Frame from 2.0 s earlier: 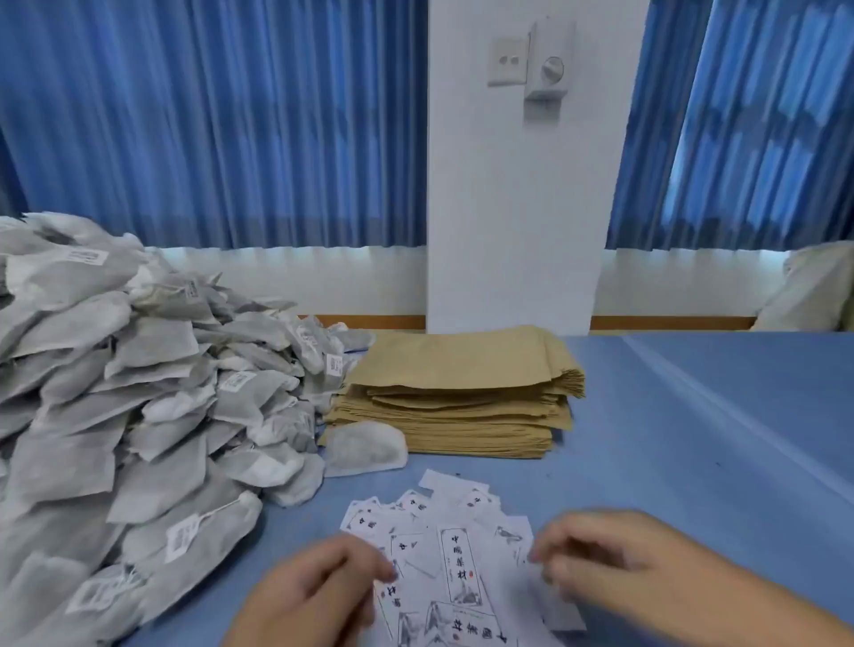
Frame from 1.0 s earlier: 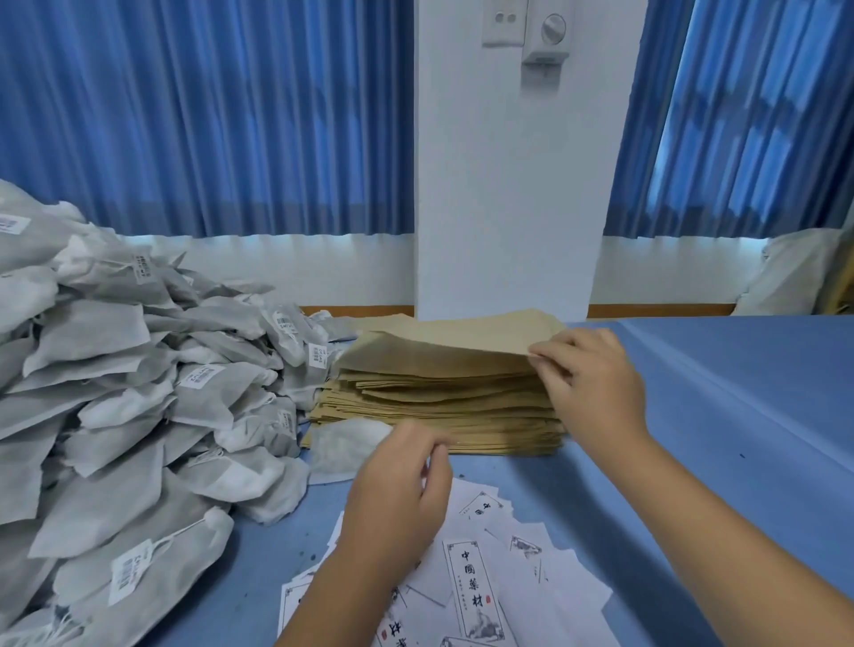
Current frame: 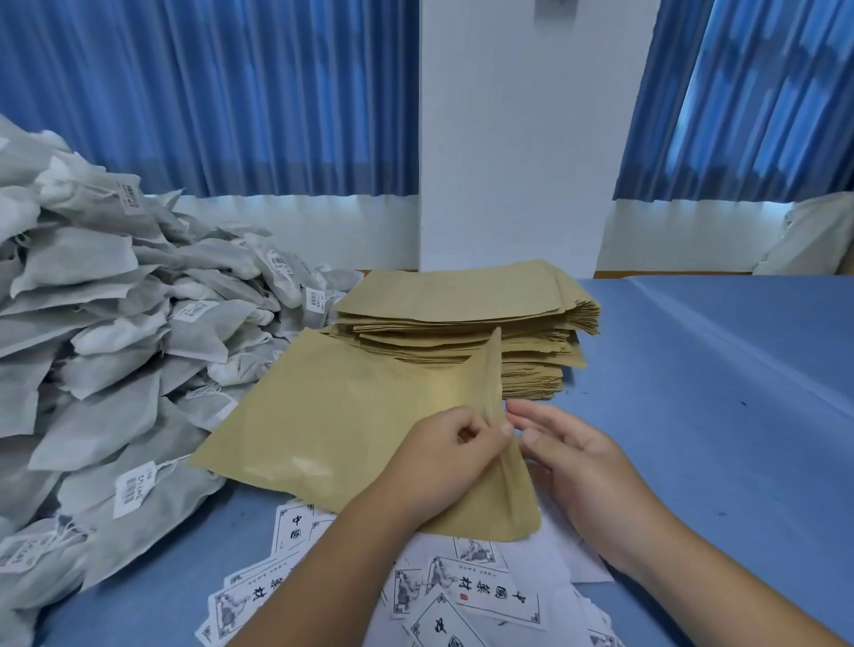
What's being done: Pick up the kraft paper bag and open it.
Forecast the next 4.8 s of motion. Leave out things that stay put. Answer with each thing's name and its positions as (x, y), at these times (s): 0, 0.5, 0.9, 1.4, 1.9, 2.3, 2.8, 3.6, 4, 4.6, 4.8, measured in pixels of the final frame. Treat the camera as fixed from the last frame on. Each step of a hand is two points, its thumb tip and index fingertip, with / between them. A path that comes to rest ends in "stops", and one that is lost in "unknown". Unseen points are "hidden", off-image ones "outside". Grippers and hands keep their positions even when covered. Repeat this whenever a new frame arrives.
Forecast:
kraft paper bag: (367, 430) (367, 439) (364, 433) (360, 425) (372, 419) (450, 408) (474, 392) (431, 414) (529, 354) (515, 350) (502, 369)
left hand: (509, 422)/(493, 449) (502, 429)/(493, 453) (493, 417)/(484, 436) (482, 430)/(469, 440) (482, 397)/(456, 417) (553, 402)/(537, 415) (310, 356)/(317, 365) (570, 410)/(516, 311) (531, 354)/(537, 310) (464, 330)/(484, 318) (461, 333)/(488, 334)
right hand: (518, 434)/(503, 407) (520, 429)/(496, 416) (492, 407)/(501, 424) (488, 418)/(490, 433) (519, 418)/(513, 414) (551, 370)/(558, 408) (602, 360)/(585, 371) (551, 356)/(525, 363) (550, 351)/(531, 383) (550, 382)/(601, 400) (526, 384)/(565, 360)

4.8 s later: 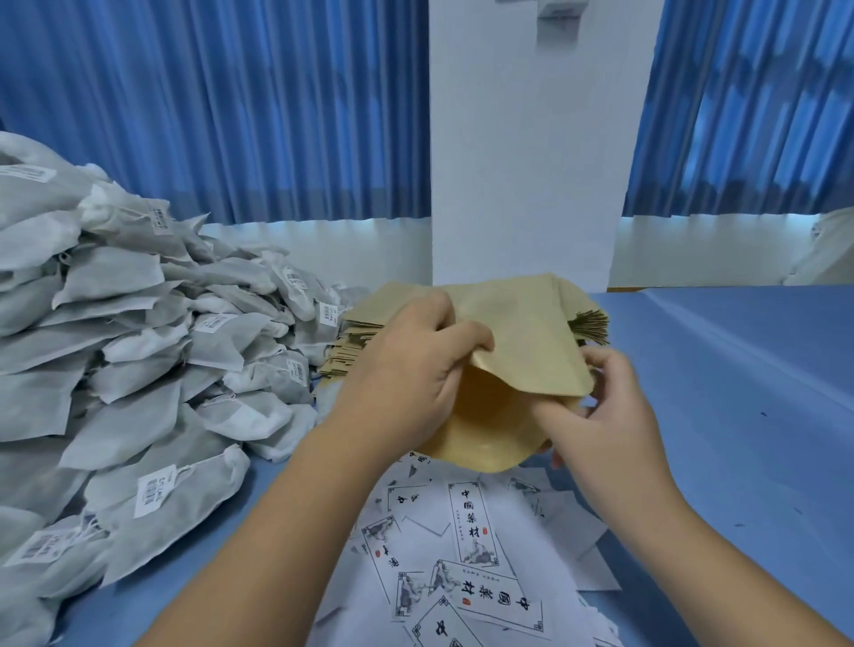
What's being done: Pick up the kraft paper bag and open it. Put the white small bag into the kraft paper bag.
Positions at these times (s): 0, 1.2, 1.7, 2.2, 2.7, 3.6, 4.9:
kraft paper bag: (494, 363) (398, 349) (404, 345) (412, 343) (409, 339) (416, 340) (428, 338)
white sachets with barcode tag: (256, 422) (258, 419) (280, 407) (278, 398) (383, 400) (382, 385) (429, 335)
plain white sachets: (327, 398) (327, 398) (327, 398) (327, 398) (327, 398) (327, 398) (401, 396)
left hand: (459, 334)/(488, 336) (260, 424)/(266, 407) (277, 412)/(286, 400) (250, 385)/(258, 388) (383, 431)/(395, 414) (362, 391)/(358, 390) (417, 417)/(384, 374)
right hand: (525, 385)/(562, 360) (440, 345)/(428, 336) (444, 339)/(429, 331) (450, 333)/(434, 323) (449, 332)/(432, 320) (424, 349)/(405, 342) (501, 320)/(483, 314)

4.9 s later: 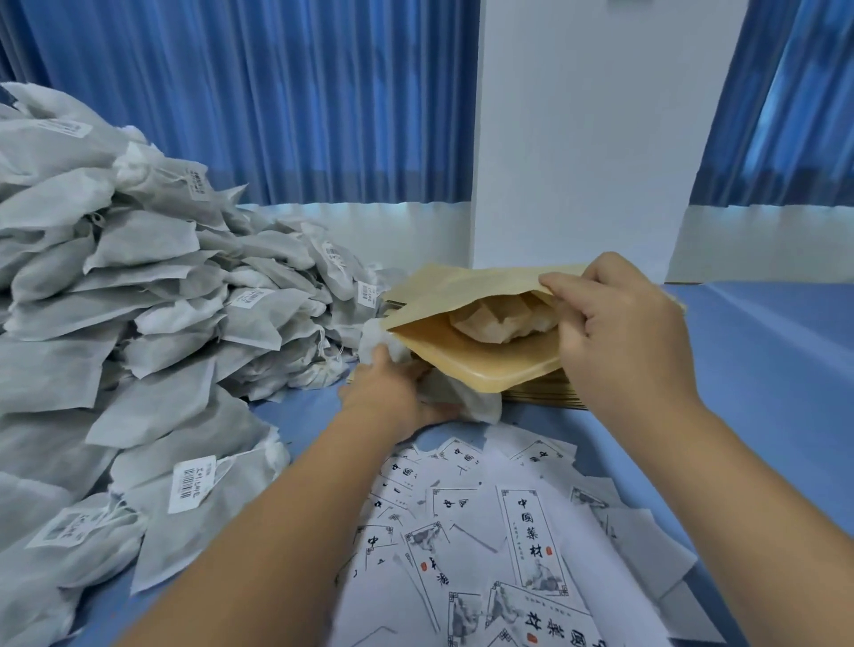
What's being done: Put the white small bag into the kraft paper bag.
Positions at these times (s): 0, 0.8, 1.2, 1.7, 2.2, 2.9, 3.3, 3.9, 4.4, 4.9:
kraft paper bag: (487, 324) (492, 304) (493, 309) (491, 311) (490, 317) (490, 310) (476, 312) (462, 339) (477, 333) (480, 310)
plain white sachets: (447, 387) (499, 380) (519, 347) (519, 356) (505, 359) (520, 338) (500, 340) (472, 343) hidden hidden
white drawstring sachet with barcode tag: (204, 507) (204, 507) (204, 507) (204, 507) (204, 507) (204, 507) (204, 507) (203, 460) (436, 371) (450, 369)
left hand: (463, 411)/(425, 362) (482, 409)/(469, 344) (510, 364)/(469, 365) (506, 366)/(486, 355) (489, 377)/(486, 354) (501, 335)/(479, 345) (504, 346)/(503, 363) (236, 483)/(260, 455) (400, 370)/(427, 360) (489, 356)/(502, 347)
right hand: (577, 306)/(554, 298) (568, 294)/(545, 290) (555, 291)/(535, 288) (543, 288)/(522, 285) (550, 284)/(525, 276) (547, 281)/(521, 269) (535, 296)/(508, 282) (519, 316)/(496, 296) (525, 307)/(500, 289) (527, 292)/(506, 278)

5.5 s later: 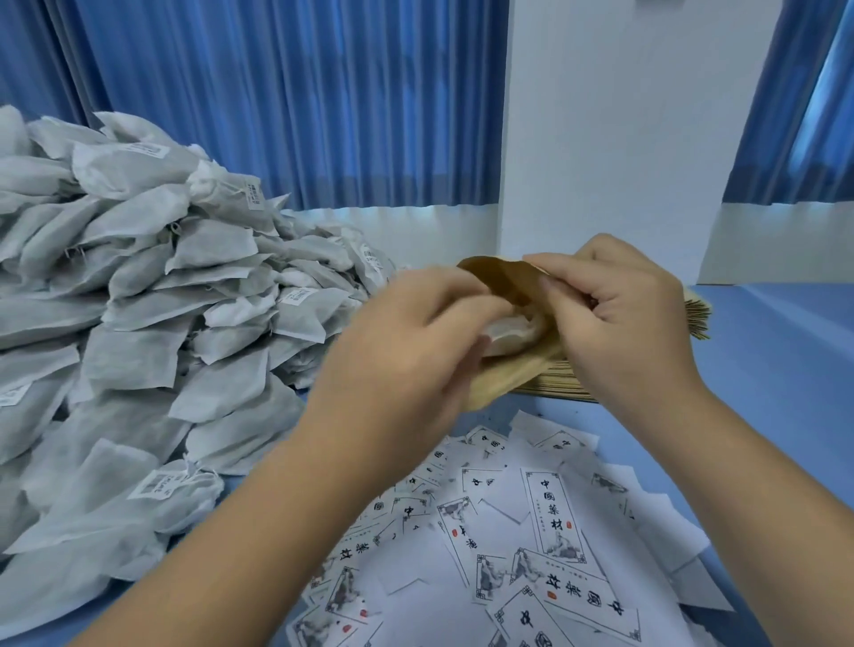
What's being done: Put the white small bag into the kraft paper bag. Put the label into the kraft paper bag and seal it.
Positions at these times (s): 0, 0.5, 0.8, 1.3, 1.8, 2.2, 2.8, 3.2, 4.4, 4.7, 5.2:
kraft paper bag: (507, 331) (495, 342) (572, 334) (558, 376) (553, 415) (548, 412) (522, 404) (519, 405) (514, 405) (514, 405) (494, 406)
white drawstring sachet with barcode tag: (507, 334) (507, 334) (531, 343) (530, 395) stops
printed paper label: (555, 516) (555, 516) (555, 516) (555, 516) (555, 516) (627, 488) (601, 431) (557, 451) (536, 436) (530, 438) hidden
left hand: (476, 335)/(496, 295) (375, 314)/(401, 298) (456, 314)/(481, 281) (531, 350)/(563, 317) (522, 409)/(554, 367) (511, 401)/(545, 354) (495, 383)/(529, 337) (481, 369)/(520, 330) (482, 371)/(518, 339) (484, 373)/(520, 341) (468, 357)/(506, 327)
right hand: (541, 275)/(517, 260) (573, 290)/(577, 283) (485, 489)/(462, 375) (582, 440)/(586, 430) (534, 534)/(559, 498) (604, 490)/(617, 498) (622, 432)/(619, 442) (601, 465)/(595, 462) (579, 431)/(578, 407) (546, 437)/(530, 449) (512, 418)/(513, 387)

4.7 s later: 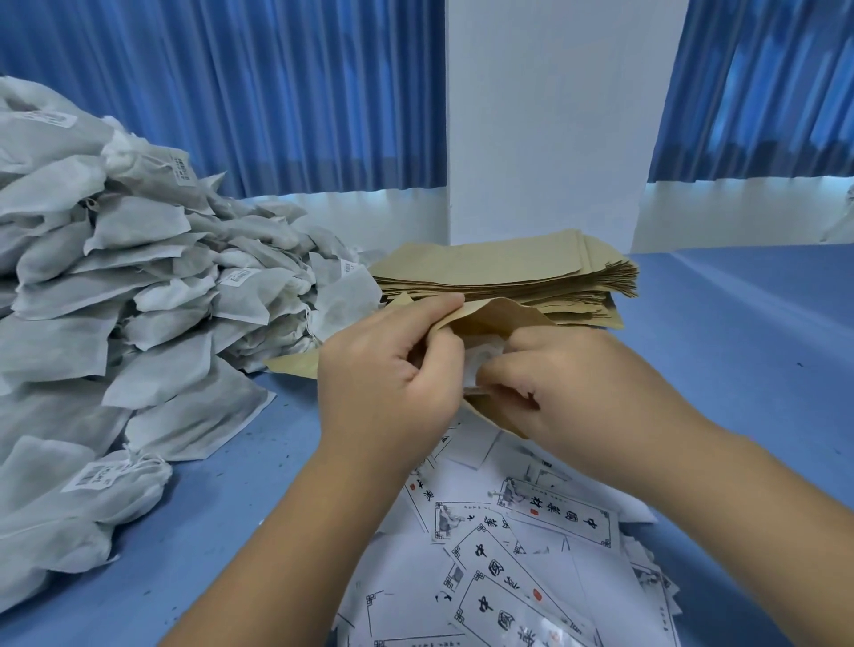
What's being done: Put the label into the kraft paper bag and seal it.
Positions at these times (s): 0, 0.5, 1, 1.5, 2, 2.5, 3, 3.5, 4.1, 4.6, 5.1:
kraft paper bag: (456, 355) (438, 356) (379, 346) (366, 348) (366, 355) (371, 362) (368, 364) (358, 375) (382, 358) (433, 387) (436, 412)
left hand: (427, 326)/(460, 294) (410, 310)/(445, 280) (356, 348)/(386, 320) (351, 380)/(366, 347) (360, 393)/(356, 387) (366, 402)/(363, 395) (340, 430)/(332, 439) (337, 414)/(297, 430) (332, 416)/(319, 428) (363, 413)/(366, 401) (429, 476)/(423, 484)
right hand: (490, 385)/(476, 399) (453, 363)/(454, 337) (401, 371)/(407, 363) (387, 389)/(396, 348) (392, 377)/(398, 380) (409, 393)/(407, 399) (432, 404)/(429, 410) (440, 406)/(437, 415) (450, 366)/(446, 360) (504, 388)/(507, 389) (491, 459)/(490, 451)

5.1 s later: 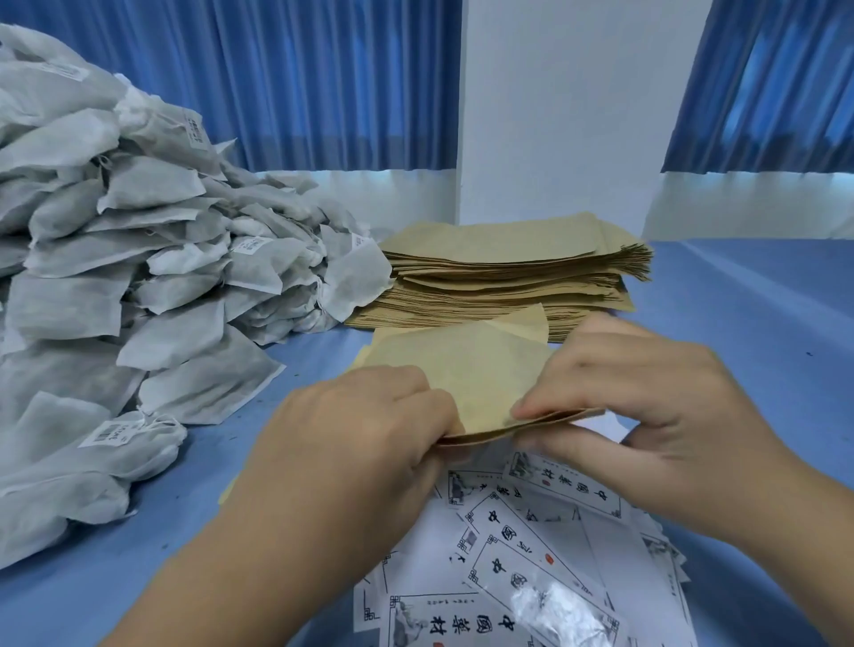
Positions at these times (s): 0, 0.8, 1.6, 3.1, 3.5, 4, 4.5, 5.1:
kraft paper bag: (460, 376) (473, 381) (483, 368) (500, 416) (513, 431) (651, 419) outside outside
left hand: (451, 438)/(444, 447) (435, 440)/(438, 447) (465, 426)/(437, 440) (383, 308)/(430, 317) (429, 401)/(374, 339) (609, 530)/(627, 434) outside outside
right hand: (516, 421)/(513, 416) (524, 430)/(516, 430) (556, 400)/(549, 407) (562, 407)/(552, 431) (588, 390)/(595, 372) (813, 380)/(761, 322) outside outside

